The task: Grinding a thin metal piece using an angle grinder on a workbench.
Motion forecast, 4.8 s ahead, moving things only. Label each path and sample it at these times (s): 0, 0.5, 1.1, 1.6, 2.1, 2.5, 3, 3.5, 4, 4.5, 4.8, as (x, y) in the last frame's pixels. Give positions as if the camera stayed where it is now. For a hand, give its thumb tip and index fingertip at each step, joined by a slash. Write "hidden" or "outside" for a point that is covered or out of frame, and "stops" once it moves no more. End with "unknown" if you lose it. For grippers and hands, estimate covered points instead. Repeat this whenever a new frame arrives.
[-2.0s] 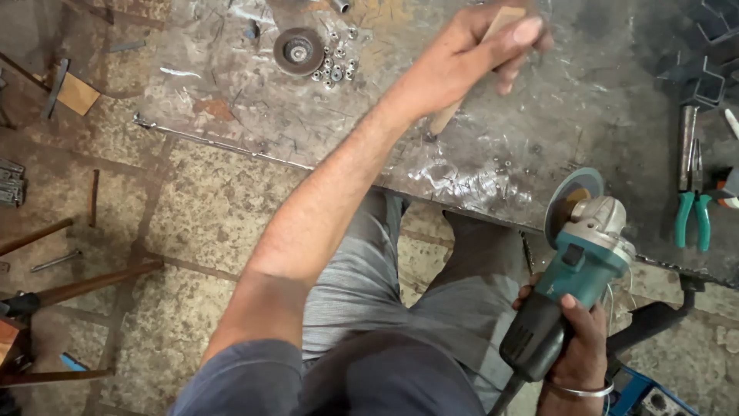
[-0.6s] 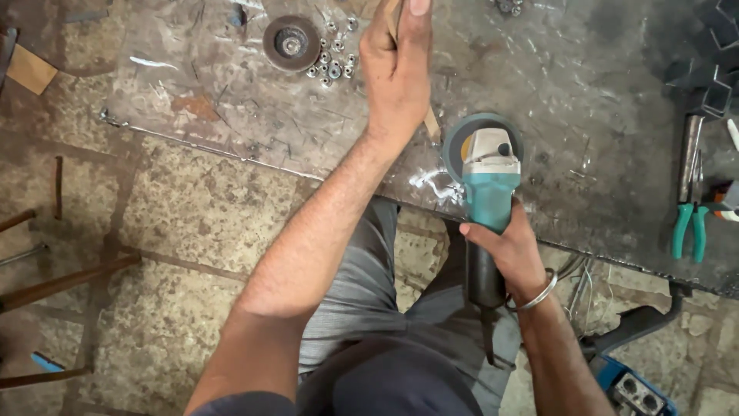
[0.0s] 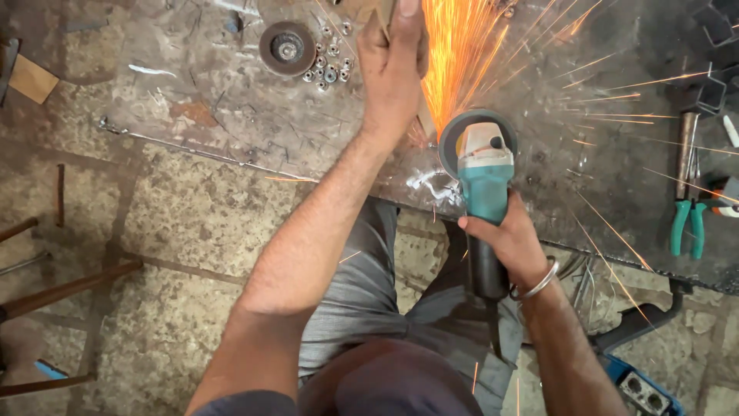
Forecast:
teal angle grinder: (485, 196) (484, 169) (493, 209) (483, 200) (482, 183) (484, 195) (485, 202) (477, 187) (488, 217) (477, 196) (480, 176)
flat wooden stick: (403, 60) (407, 60) (406, 72) (398, 78) (396, 76) (402, 79) (396, 83) (393, 85) (392, 89) (391, 91) (398, 87)
left hand: (409, 3)/(413, 45) (417, 12)/(417, 47) (429, 55)/(439, 63) (417, 54)/(423, 82) (415, 54)/(417, 88) (421, 59)/(427, 77) (411, 62)/(418, 92) (408, 64)/(413, 94) (409, 66)/(415, 93) (409, 68)/(417, 92) (415, 68)/(421, 91)
right hand: (464, 223)/(484, 193) (463, 197)/(485, 176) (471, 233)/(490, 207) (459, 225)/(479, 195) (459, 208)/(478, 173) (463, 224)/(484, 193) (462, 224)/(482, 196) (453, 208)/(476, 183) (467, 237)/(487, 210) (453, 218)/(477, 186) (460, 205)/(501, 180)

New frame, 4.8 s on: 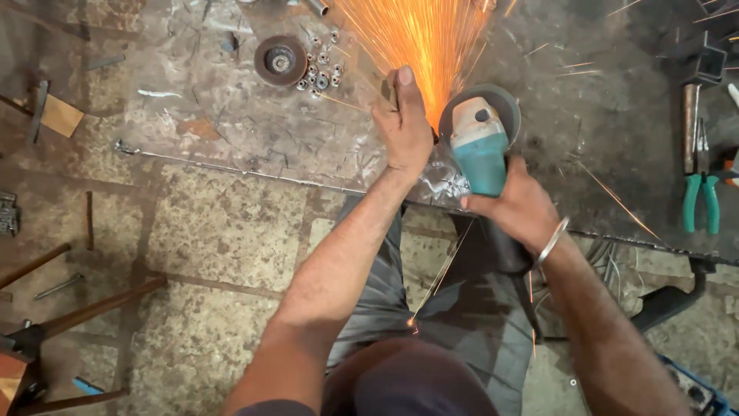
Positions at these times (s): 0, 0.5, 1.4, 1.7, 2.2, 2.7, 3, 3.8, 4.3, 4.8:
teal angle grinder: (484, 171) (506, 200) (494, 173) (485, 155) (497, 207) (532, 248) (543, 255) (514, 226) (510, 220) (495, 200)
flat wooden stick: (390, 92) (390, 87) (412, 90) (408, 89) (387, 90) (457, 94) (484, 91) (410, 83) (415, 98) (391, 94)
left hand: (404, 73)/(414, 94) (408, 66)/(420, 70) (424, 58)/(421, 87) (423, 61)/(423, 92) (408, 72)/(411, 97) (445, 100)/(479, 32) (504, 95)/(500, 87) (400, 80)/(431, 68) (426, 100)/(430, 95) (409, 77)/(404, 103)
right hand: (465, 202)/(506, 174) (489, 227)/(514, 193) (477, 202)/(498, 170) (472, 188)/(485, 146) (482, 234)/(487, 196) (511, 270)/(524, 237) (524, 276)/(534, 245) (493, 249)/(514, 217) (489, 243)/(509, 214) (476, 226)/(495, 191)

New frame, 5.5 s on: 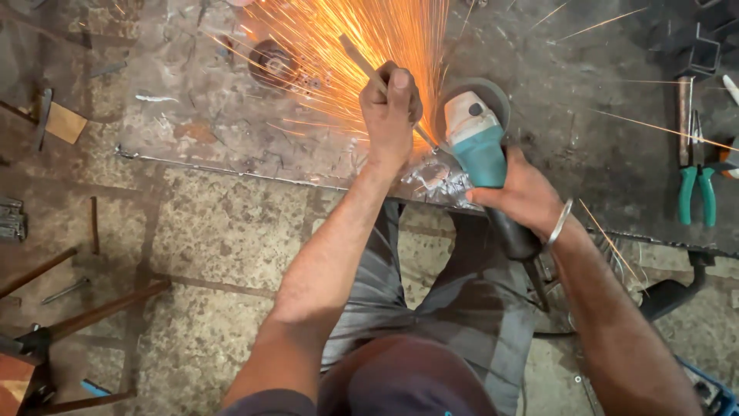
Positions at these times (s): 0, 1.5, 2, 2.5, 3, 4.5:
teal angle grinder: (485, 165) (480, 208) (484, 217) (515, 213) (540, 212) (495, 210)
flat wooden stick: (388, 92) (399, 130) (412, 164) (405, 94) (398, 92) (397, 113)
left hand: (401, 74)/(402, 94) (407, 103)/(408, 101) (427, 144)/(422, 167) (420, 64)/(420, 90) (419, 70)/(414, 95) (420, 93)/(417, 117)
right hand: (471, 196)/(497, 155) (467, 237)/(499, 197) (476, 248)/(482, 219) (499, 234)/(504, 217) (544, 244)/(512, 216) (483, 240)/(493, 219)

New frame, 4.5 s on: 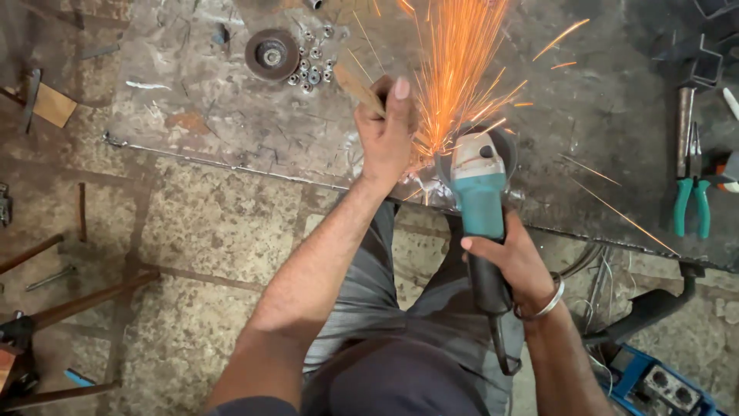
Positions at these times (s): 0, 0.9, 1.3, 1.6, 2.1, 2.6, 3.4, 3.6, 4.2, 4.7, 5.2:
teal angle grinder: (480, 210) (502, 217) (489, 194) (489, 184) (530, 229) (530, 231) (545, 233) (540, 231) (603, 255) (602, 236) (614, 239)
flat wooden stick: (379, 106) (390, 90) (399, 74) (398, 71) (420, 112) (390, 158) (345, 92) (333, 81) (431, 196) (492, 307) (481, 148)
small steel nut: (435, 147) (435, 147) (435, 147) (435, 147) hidden hidden (369, 62) (368, 63) (361, 67) stops
left hand: (403, 85)/(400, 111) (409, 65)/(407, 92) (426, 55)/(416, 83) (428, 56)/(422, 80) (440, 86)/(425, 102) (400, 140)/(398, 137) (362, 88)/(362, 82) (352, 76)/(352, 65) (449, 189)/(443, 191) (537, 342)/(507, 287) (508, 173)/(480, 154)
right hand: (467, 241)/(478, 219) (486, 252)/(497, 221) (476, 227)/(485, 198) (471, 215)/(486, 196) (513, 255)/(521, 228) (515, 258)/(522, 226) (528, 255)/(530, 238) (524, 257)/(530, 234) (613, 306)/(568, 232) (602, 301)/(566, 219) (597, 275)/(569, 246)

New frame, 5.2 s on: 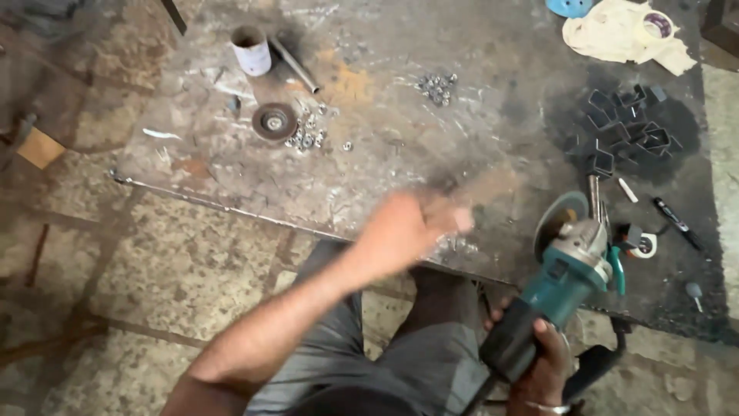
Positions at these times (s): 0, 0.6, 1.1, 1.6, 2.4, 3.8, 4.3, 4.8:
teal angle grinder: (551, 291) (568, 302) (582, 303) (576, 308) (558, 324) (514, 304) (456, 247) (452, 244)
flat wooden stick: (445, 206) (306, 149) (418, 93) (395, 151) (400, 132) (419, 133) (389, 134) (386, 133)
small steel nut: (348, 146) (313, 124) hidden hidden hidden hidden hidden hidden
small steel nut: hidden hidden (439, 73) (403, 172) (402, 196) stops
left hand: (466, 223)/(444, 212) (322, 148)/(325, 140) (436, 93)/(433, 86) (405, 159)/(399, 159) (418, 90)/(424, 113) (442, 109)/(445, 127) (402, 112)/(402, 132) (388, 107)/(397, 122)
right hand: (542, 322)/(517, 299) (542, 332)/(528, 314) (543, 339)/(528, 319) unknown

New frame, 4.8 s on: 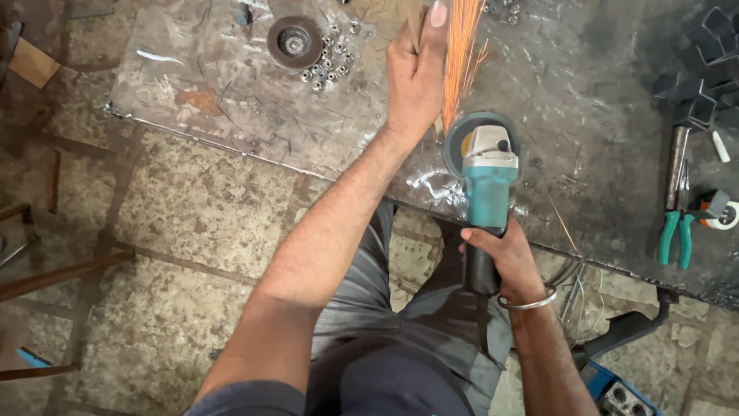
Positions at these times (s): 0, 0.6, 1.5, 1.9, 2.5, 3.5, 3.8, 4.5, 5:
teal angle grinder: (486, 200) (487, 198) (485, 174) (493, 207) (480, 197) (479, 190) (476, 172) (495, 216) (482, 202)
flat wooden stick: (427, 55) (421, 56) (428, 52) (427, 62) (408, 60) (408, 62) (410, 65) (416, 65) (415, 69)
left hand: (436, 17)/(443, 41) (436, 12)/(437, 46) (451, 18)/(448, 52) (443, 20)/(439, 50) (424, 24)/(425, 49) (422, 18)/(426, 47) (422, 23)/(430, 43) (425, 19)/(429, 44) (426, 32)/(431, 42)
right hand: (464, 232)/(476, 215) (466, 231)/(476, 216) (462, 212)/(478, 191) (474, 239)/(487, 226) (458, 227)/(466, 220) (458, 222)/(473, 207) (456, 208)/(470, 192) (473, 246)/(483, 239) (460, 232)/(470, 220)

